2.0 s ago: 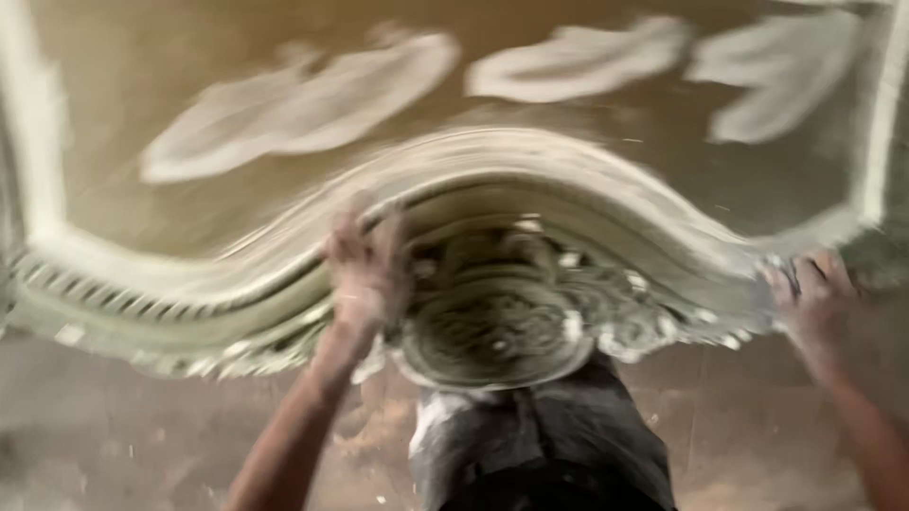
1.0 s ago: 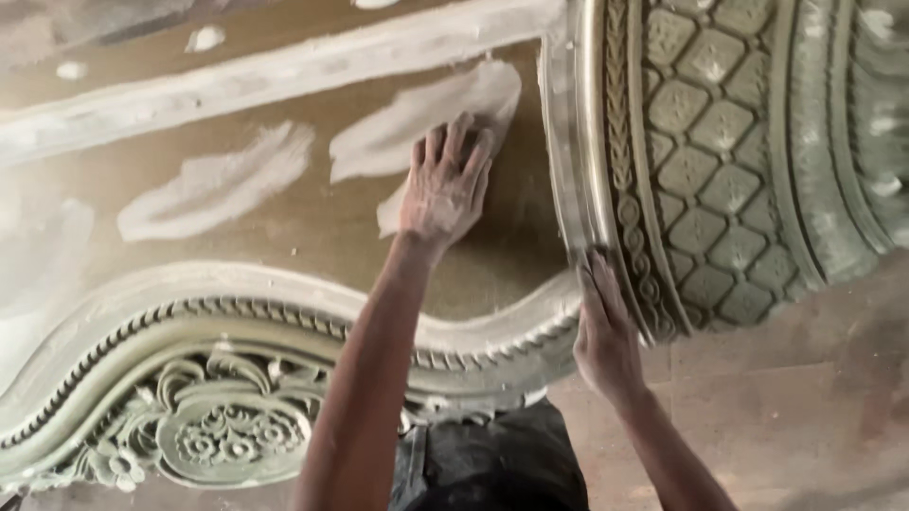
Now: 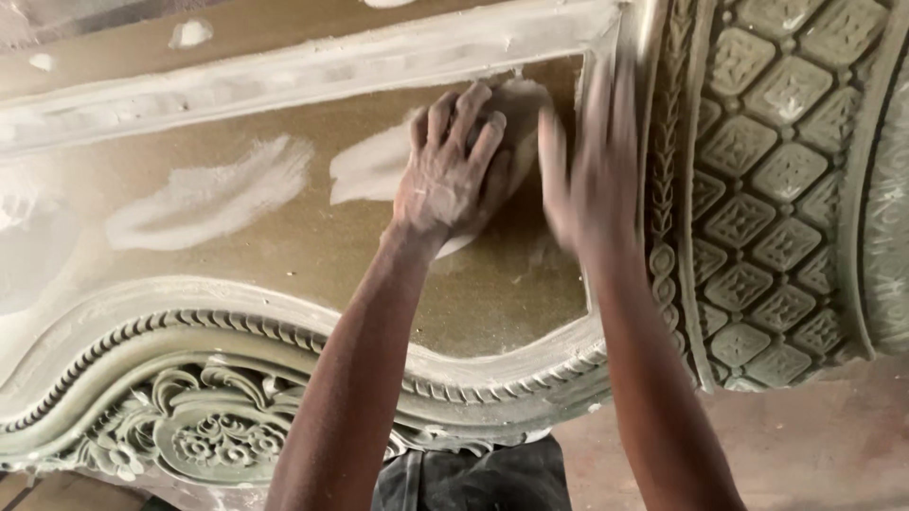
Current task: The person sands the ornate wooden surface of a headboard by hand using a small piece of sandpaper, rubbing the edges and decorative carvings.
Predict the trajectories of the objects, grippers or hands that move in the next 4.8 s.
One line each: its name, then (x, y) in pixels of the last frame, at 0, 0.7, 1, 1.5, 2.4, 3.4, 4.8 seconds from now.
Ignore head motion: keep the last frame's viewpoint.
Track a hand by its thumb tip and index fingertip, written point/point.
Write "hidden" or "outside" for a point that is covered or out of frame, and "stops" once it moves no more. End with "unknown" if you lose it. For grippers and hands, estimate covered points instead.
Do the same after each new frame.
small dark gray sandpaper piece: (614, 68) (609, 87) (609, 86) (615, 24) (602, 185) (606, 270) (596, 251)
left hand: (503, 157)/(498, 119) (496, 158)/(490, 119) (496, 154)/(491, 116) (495, 160)/(491, 127) (493, 160)/(487, 128) (518, 205)/(586, 188) (546, 244)/(606, 272)
right hand: (548, 122)/(608, 65) (593, 150)/(600, 86) (591, 143)/(599, 72) (588, 97)/(602, 21) (541, 239)/(594, 186) (605, 303)/(631, 262) (733, 247)/(761, 225)

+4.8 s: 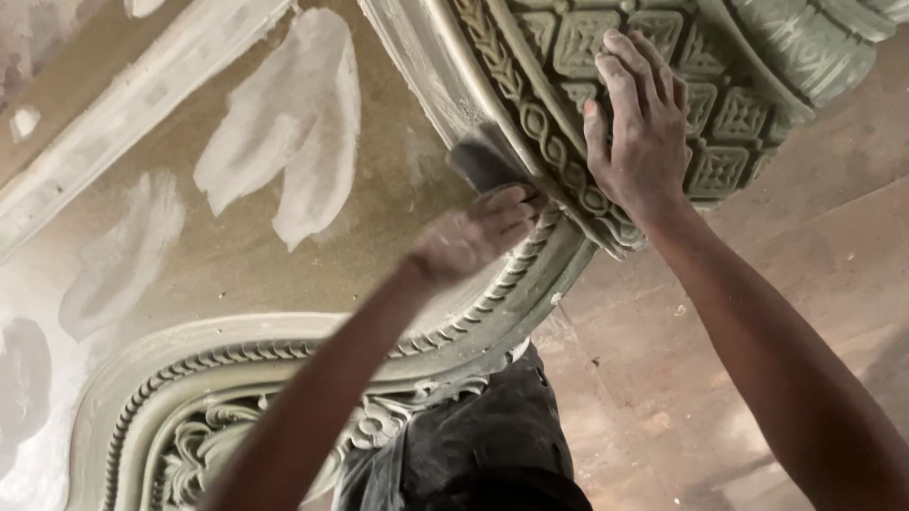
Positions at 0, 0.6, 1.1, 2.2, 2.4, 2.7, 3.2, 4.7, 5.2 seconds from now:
small dark gray sandpaper piece: (489, 168) (475, 158) (487, 140) (499, 158) (379, 11) (487, 224) (508, 232) (434, 112) (419, 81)
left hand: (436, 184)/(510, 184) (450, 197)/(505, 170) (455, 164)/(516, 161) (450, 190)/(501, 188) (457, 118)/(460, 52) (526, 246)/(542, 244) (476, 201)/(479, 185) (316, 116)/(298, 70) (321, 118)/(301, 73)
right hand: (589, 97)/(600, 57) (594, 101)/(601, 60) (594, 99)/(599, 60) (597, 97)/(600, 62) (602, 95)/(609, 57) (608, 89)/(615, 45) (536, 281)/(518, 198) (416, 199)/(422, 112) (413, 158)/(404, 82)

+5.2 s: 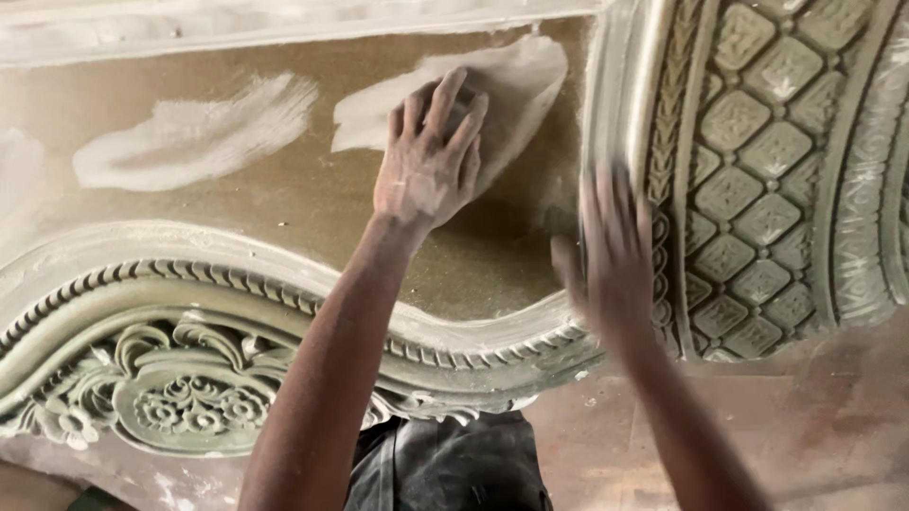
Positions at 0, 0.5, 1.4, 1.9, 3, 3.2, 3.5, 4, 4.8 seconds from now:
small dark gray sandpaper piece: (608, 182) (609, 167) (614, 111) (607, 246) (600, 211) (603, 207) (606, 196) (597, 234) (615, 102)
right hand: (558, 237)/(591, 174) (557, 216)/(592, 157) (563, 176)/(594, 120) (561, 306)/(590, 242) (576, 245)/(585, 211) (592, 219)/(616, 190) (585, 209)/(590, 178) (584, 218)/(594, 217) (614, 58)/(609, 56)

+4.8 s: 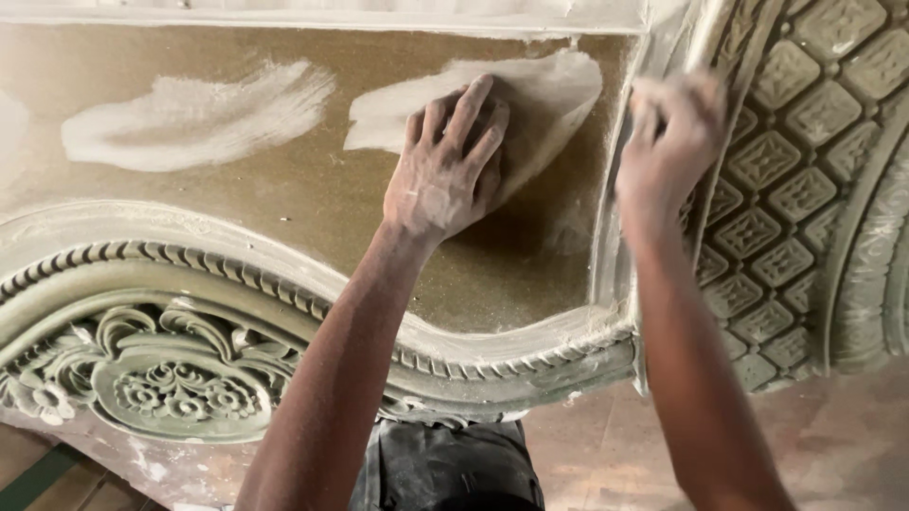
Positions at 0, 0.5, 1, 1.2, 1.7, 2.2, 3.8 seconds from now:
small dark gray sandpaper piece: (646, 125) (666, 93) (672, 47) (606, 274) (634, 159) hidden (430, 289)
left hand: (485, 161)/(499, 103) (488, 156)/(500, 99) (492, 160)/(497, 109) (485, 154)/(492, 103) (477, 146)/(486, 97) (480, 143)/(484, 96) (459, 117)/(452, 96)
right hand: (650, 80)/(646, 78) (661, 67)/(664, 66) (677, 35)/(665, 47) (605, 216)/(605, 217) (592, 166)/(610, 148) (546, 171)/(600, 119) (385, 360)/(397, 294)

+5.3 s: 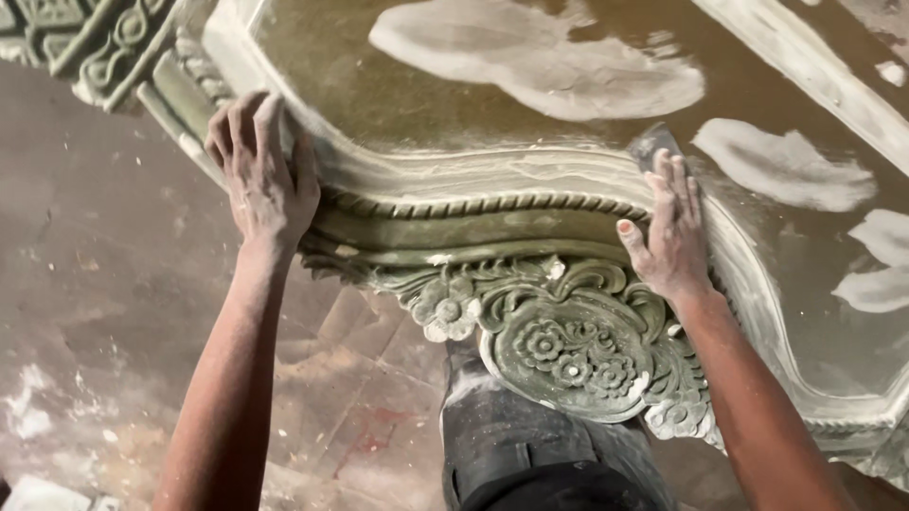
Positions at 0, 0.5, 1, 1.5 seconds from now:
small dark gray sandpaper piece: (655, 150) (424, 167) (310, 15) hidden
left hand: (302, 136)/(275, 99) (266, 127)/(234, 97) (281, 130)/(236, 96) (289, 121)/(241, 85)
right hand: (617, 221)/(655, 166) (403, 247)/(400, 171) (296, 110)/(286, 24) outside

